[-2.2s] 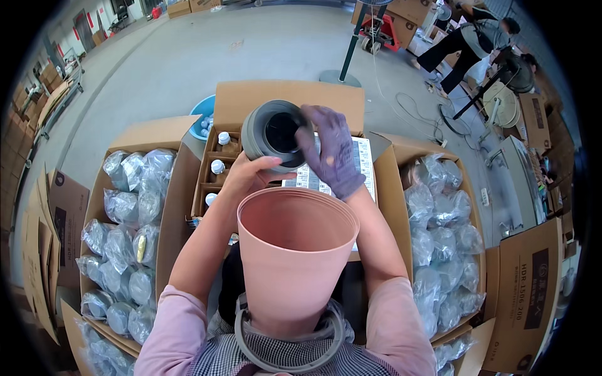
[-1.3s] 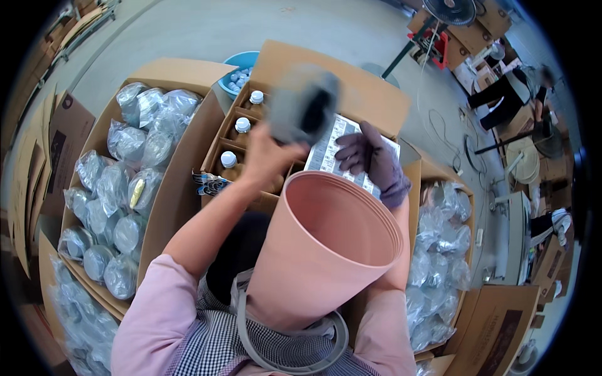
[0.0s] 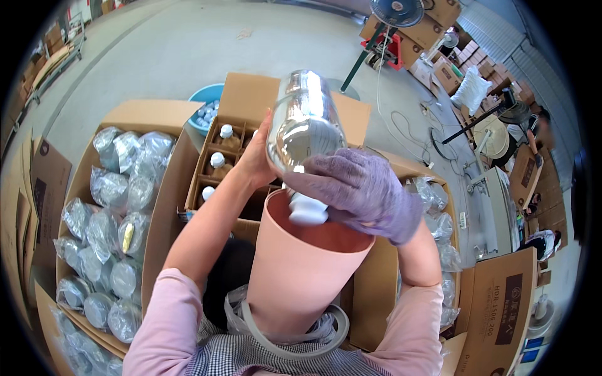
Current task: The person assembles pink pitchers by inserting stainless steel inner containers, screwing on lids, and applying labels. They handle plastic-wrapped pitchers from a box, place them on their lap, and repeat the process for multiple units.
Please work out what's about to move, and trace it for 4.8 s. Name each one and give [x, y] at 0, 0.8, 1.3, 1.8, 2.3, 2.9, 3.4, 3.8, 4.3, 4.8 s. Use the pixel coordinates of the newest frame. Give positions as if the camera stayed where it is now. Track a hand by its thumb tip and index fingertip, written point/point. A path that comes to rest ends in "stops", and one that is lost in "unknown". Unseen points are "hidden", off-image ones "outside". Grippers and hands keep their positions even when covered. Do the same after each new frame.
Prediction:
gray round screw-on lid: [217, 184] [286, 163] [281, 173] [273, 173] [279, 175] [280, 183] [277, 185] [281, 182] [288, 153] [327, 211]
shiny steel inner container: [305, 132] [330, 211] [315, 221] [324, 224] [322, 228] [323, 240] [313, 235] [316, 240] [320, 229] hidden
left hand: [269, 107]/[306, 110] [258, 167]/[291, 179] [277, 180]/[284, 184] [277, 190]/[279, 184] [284, 198]/[284, 189] [286, 216]/[290, 198] [288, 220]/[285, 200] [286, 200]/[270, 166] [236, 144]/[255, 121] [314, 229]/[321, 201]
right hand: [320, 212]/[301, 179] [336, 217]/[322, 169] [323, 231]/[320, 205] [330, 231]/[317, 190] [332, 245]/[296, 208] [328, 259]/[295, 224] [325, 251]/[299, 213] [323, 257]/[297, 214] [353, 194]/[336, 185] [365, 172]/[324, 179]

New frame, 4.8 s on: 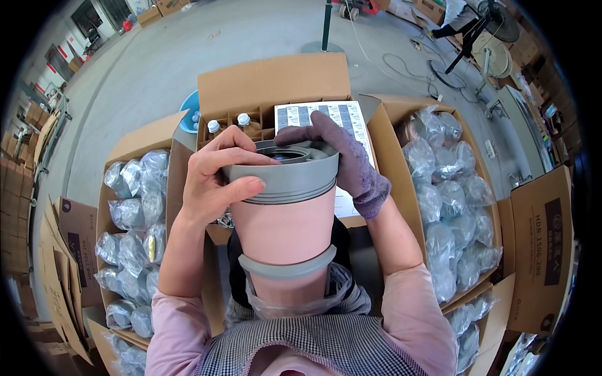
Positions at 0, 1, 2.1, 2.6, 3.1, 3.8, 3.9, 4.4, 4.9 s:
pink pitcher: [285, 230] [278, 241] [296, 231] [278, 255] [300, 309] [309, 262] [310, 264] [303, 279] [270, 302]
gray round screw-on lid: [284, 167] [267, 177] [298, 168] [265, 187] [298, 304] [326, 179] [329, 182] [340, 200] [314, 213]
clear plastic bag: [290, 303] [290, 303] [290, 303] [290, 303] [292, 311] [294, 322] [295, 318] [293, 318] [275, 306]
left hand: [264, 189]/[269, 160] [217, 151]/[256, 137] [246, 157]/[253, 172] [216, 157]/[254, 144] [323, 225]/[343, 230] [262, 315]/[262, 270] [263, 324]/[264, 282] [277, 229]/[275, 196] [246, 264]/[240, 264]
right hand: [317, 116]/[282, 138] [344, 167]/[295, 137] [324, 181]/[292, 140] [279, 206]/[256, 184] [304, 316]/[292, 280] [315, 183]/[318, 173] [314, 184]/[322, 174] [321, 199]/[329, 185] [303, 191]/[315, 196]

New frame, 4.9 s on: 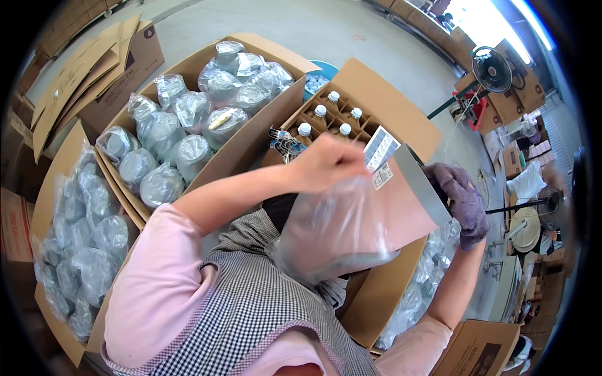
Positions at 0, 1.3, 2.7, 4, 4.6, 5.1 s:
pink pitcher: [362, 214] [398, 231] [315, 193] [311, 211] [313, 228] [295, 219]
clear plastic bag: [334, 230] [407, 231] [311, 188] [315, 211] [316, 230] [289, 219]
left hand: [366, 179]/[357, 178] [331, 246]/[341, 249] [301, 219]/[309, 210] [278, 229]/[283, 223] [274, 235]/[278, 225] [254, 218]/[259, 211]
right hand: [437, 167]/[424, 179] [403, 249]/[407, 237] [353, 174]/[350, 173] [396, 239]/[388, 234] [389, 265]/[383, 260] [383, 257]/[379, 250]

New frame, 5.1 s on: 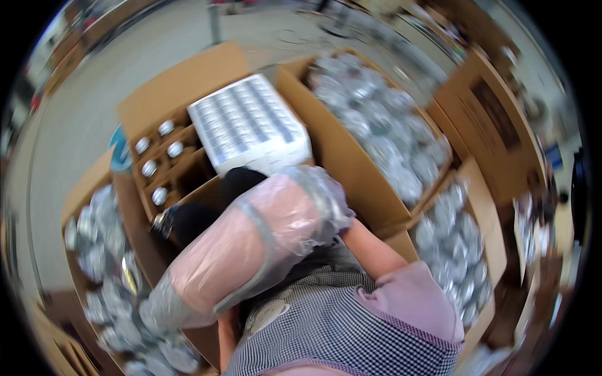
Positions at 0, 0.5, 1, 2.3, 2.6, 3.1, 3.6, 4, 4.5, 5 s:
pink pitcher: [245, 249] [268, 236] [273, 202] [270, 170] [282, 160] [323, 159] [352, 181] [357, 183] [343, 186] [278, 191]
clear plastic bag: [245, 249] [272, 234] [278, 202] [278, 173] [290, 164] [330, 166] [355, 187] [360, 188] [346, 191] [278, 191]
left hand: [232, 282]/[227, 272] [216, 261]/[218, 249] [234, 234]/[237, 211] [229, 197]/[233, 181] [227, 181]/[233, 164] [268, 162]/[271, 143] [322, 167]/[321, 146] [328, 160]/[329, 154] [307, 162]/[309, 155] [229, 226]/[224, 196]
right hand: [326, 177]/[316, 178] [348, 202]/[341, 205] [375, 216]/[372, 212] [394, 267]/[417, 242] [397, 264]/[418, 243] [395, 261]/[416, 241] [406, 277]/[416, 267] [428, 274]/[444, 271] [432, 275]/[449, 271] [389, 239]/[403, 221]

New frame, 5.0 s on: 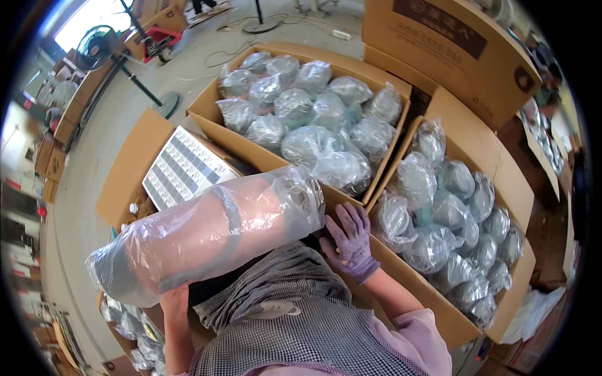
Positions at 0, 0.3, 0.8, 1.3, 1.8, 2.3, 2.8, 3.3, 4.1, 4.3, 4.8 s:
pink pitcher: [207, 235] [185, 257] [138, 318] [181, 343] [210, 309] [223, 315] [232, 319] [232, 319] [212, 335] stops
clear plastic bag: [207, 235] [185, 257] [139, 316] [179, 344] [209, 310] [221, 317] [231, 320] [232, 321] [211, 336] stops
left hand: [177, 280]/[164, 260] [173, 304]/[156, 289] [158, 370]/[147, 363] [196, 360]/[189, 356] [215, 322]/[211, 320] [233, 325]/[223, 322] [238, 324]/[231, 321] [242, 332]/[235, 329] [216, 352]/[216, 353] [178, 335]/[180, 338] [224, 357]/[230, 364]
right hand: [327, 239]/[329, 217] [322, 216]/[313, 196] [300, 210]/[293, 197] [298, 215]/[291, 206] [299, 218]/[291, 209] [211, 203]/[197, 193] [181, 232]/[170, 226] [188, 221]/[186, 215] [175, 242]/[170, 235] [175, 248]/[173, 240] [178, 246]/[176, 236]

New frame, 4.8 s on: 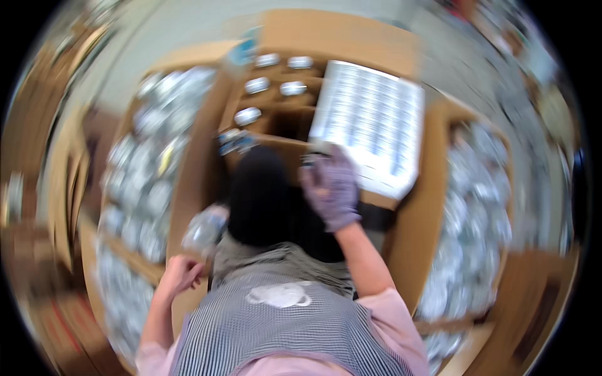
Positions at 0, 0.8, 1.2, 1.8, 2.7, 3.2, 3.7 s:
plastic-wrapped gray pitcher: hidden [227, 345] [227, 342] [230, 343] [99, 270] [98, 126] [128, 118]
left hand: [201, 270]/[198, 278] [245, 336]/[251, 340] [245, 331]/[249, 340] [215, 330]/[215, 329] [65, 284]/[55, 263] [102, 123]/[101, 119] [147, 143]/[144, 144]
right hand: [305, 171]/[314, 161] [328, 155]/[336, 142] [329, 155]/[335, 144] [330, 159]/[333, 149] [324, 167]/[325, 158] [331, 170]/[332, 160] [327, 167]/[329, 158]

